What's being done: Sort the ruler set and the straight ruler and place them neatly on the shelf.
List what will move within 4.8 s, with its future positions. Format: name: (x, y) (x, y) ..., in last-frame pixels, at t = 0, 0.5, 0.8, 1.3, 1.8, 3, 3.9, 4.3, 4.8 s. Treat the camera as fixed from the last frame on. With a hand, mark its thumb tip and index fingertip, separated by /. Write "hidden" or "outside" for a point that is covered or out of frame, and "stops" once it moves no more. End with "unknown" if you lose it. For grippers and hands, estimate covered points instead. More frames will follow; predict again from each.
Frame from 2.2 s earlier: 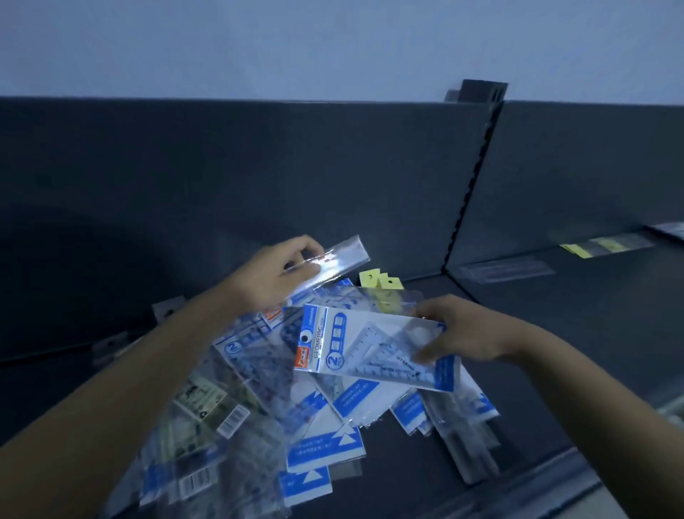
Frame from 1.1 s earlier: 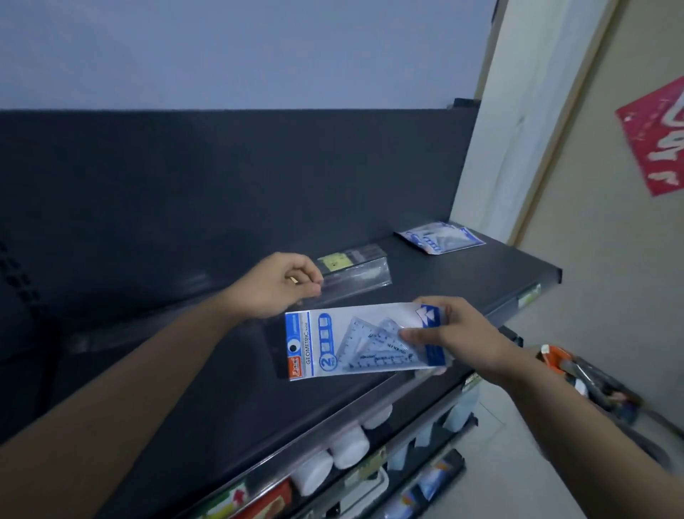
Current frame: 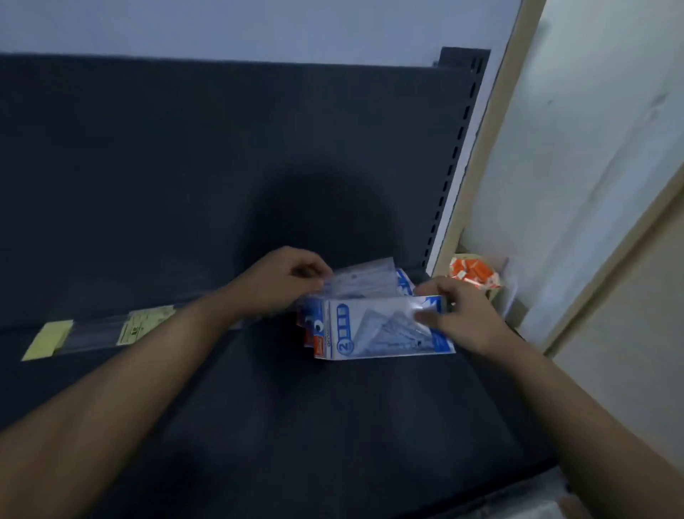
clear straight ruler in sleeve: (318, 291) (292, 320) (150, 366) outside outside outside stops
left hand: (322, 284)/(331, 282) (282, 316)/(275, 322) (106, 383)/(95, 384) outside outside outside unknown
right hand: (416, 314)/(417, 298) (331, 301)/(329, 295) (196, 334)/(194, 330) outside outside outside unknown

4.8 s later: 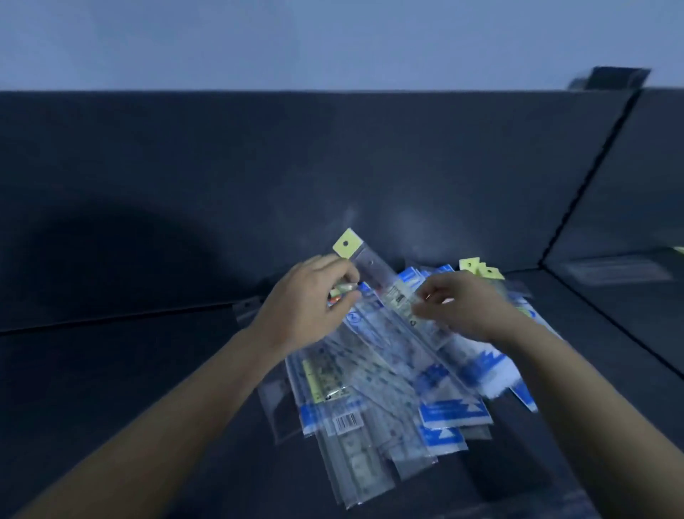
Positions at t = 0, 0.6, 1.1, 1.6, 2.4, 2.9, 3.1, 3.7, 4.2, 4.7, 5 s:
straight ruler with yellow tab: (408, 312) (542, 319) (545, 316) (535, 318) outside outside outside outside outside outside outside
blue and white ruler set pack: (450, 329) (447, 329) (424, 323) (431, 306) outside outside outside outside stops
left hand: (357, 292)/(353, 286) (446, 346)/(469, 301) (453, 317)/(454, 297) (428, 324)/(432, 302) outside outside outside outside outside outside outside
right hand: (413, 308)/(416, 308) (565, 312)/(555, 303) (573, 310)/(562, 306) (561, 313)/(551, 308) outside outside outside outside outside outside outside

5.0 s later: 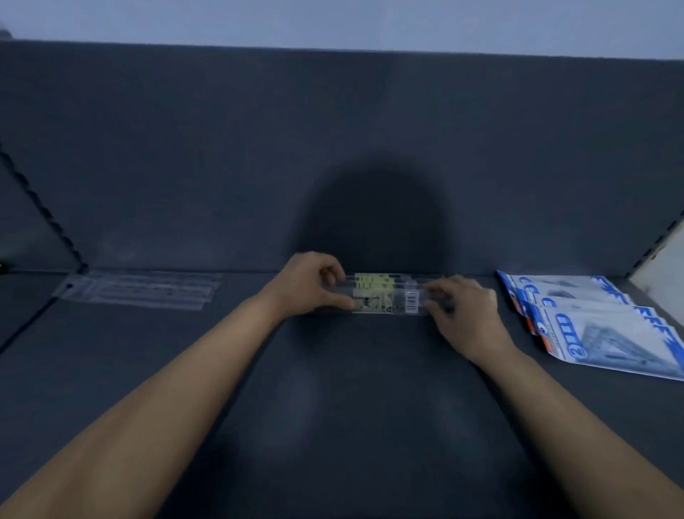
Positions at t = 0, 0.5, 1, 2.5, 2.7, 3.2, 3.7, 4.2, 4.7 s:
left hand: (355, 309)/(342, 284) (330, 293)/(315, 272) outside outside outside outside outside outside outside
right hand: (428, 303)/(421, 293) (383, 290)/(378, 274) (40, 324)/(51, 295) outside outside outside outside outside outside

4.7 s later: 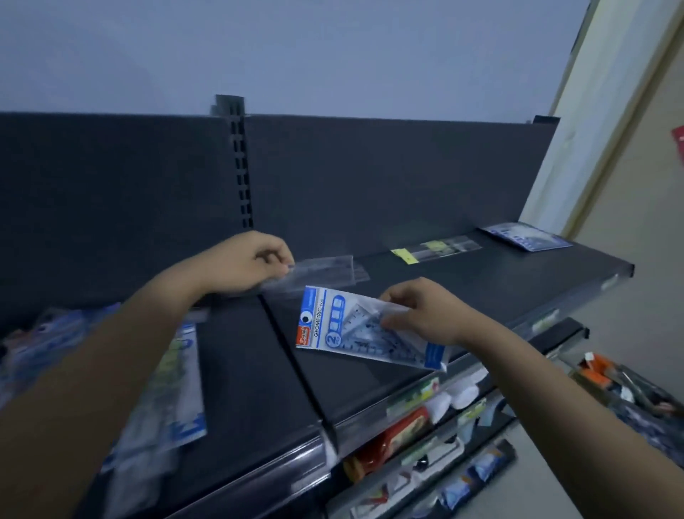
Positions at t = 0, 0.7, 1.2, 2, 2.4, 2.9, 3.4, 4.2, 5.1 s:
clear straight ruler in sleeve: (291, 275) (325, 279) (322, 287) stops
blue and white ruler set pack: (372, 330) (397, 290) (375, 274) (544, 242) (543, 244) (545, 244) (537, 242) stops
left hand: (288, 271)/(291, 273) (328, 273)/(340, 272) (370, 264)/(365, 265) (537, 242)/(527, 237) (537, 242)/(531, 232) (532, 235)/(515, 227) (508, 250)/(470, 248) outside outside
right hand: (382, 319)/(381, 319) (398, 279)/(397, 282) (378, 265)/(374, 266) (556, 241)/(555, 236) (557, 238)/(549, 230) (542, 232)/(535, 224) (501, 246)/(481, 234) (206, 445)/(169, 408) outside

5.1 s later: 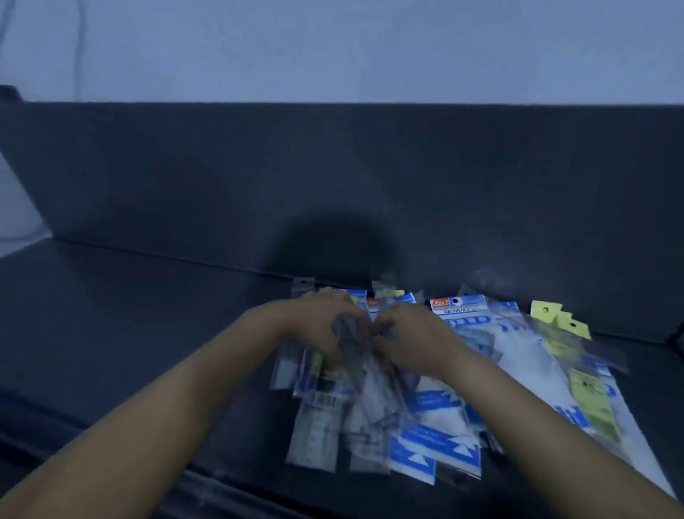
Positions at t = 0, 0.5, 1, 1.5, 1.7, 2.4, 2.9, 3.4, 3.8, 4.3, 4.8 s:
clear straight ruler in sleeve: (369, 369) (417, 296) (502, 287) outside outside outside outside stops
blue and white ruler set pack: (481, 353) (490, 370) (547, 388) outside outside outside outside hidden outside outside outside
left hand: (344, 368)/(365, 339) (408, 308)/(404, 299) (504, 295)/(503, 287) outside outside outside outside unknown
right hand: (373, 336)/(376, 342) (481, 362)/(525, 373) (586, 371)/(586, 368) outside outside outside outside unknown

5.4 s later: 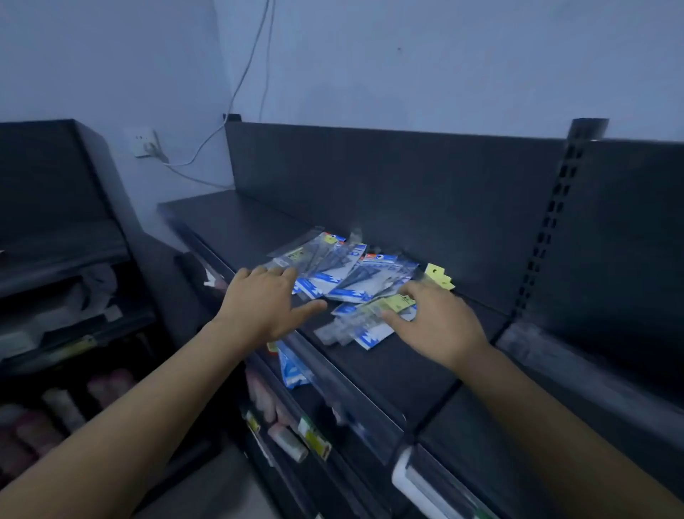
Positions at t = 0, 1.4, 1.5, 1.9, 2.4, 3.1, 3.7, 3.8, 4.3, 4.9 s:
clear straight ruler in sleeve: hidden (346, 255) (335, 242) (359, 221) (447, 278) (575, 392) (534, 371) (534, 371) hidden hidden
blue and white ruler set pack: (333, 270) (333, 270) (333, 270) (330, 241) (421, 328) (601, 469) outside outside hidden hidden
left hand: (326, 304)/(295, 278) (333, 249)/(337, 240) (328, 241)/(328, 230) (351, 207)/(349, 210) (430, 261)/(430, 261) (567, 385)/(563, 371) outside outside unknown
right hand: (381, 305)/(397, 289) (338, 247)/(339, 258) (342, 235)/(337, 249) (339, 246)/(345, 243) (436, 320)/(420, 318) (638, 464)/(629, 466) outside unknown

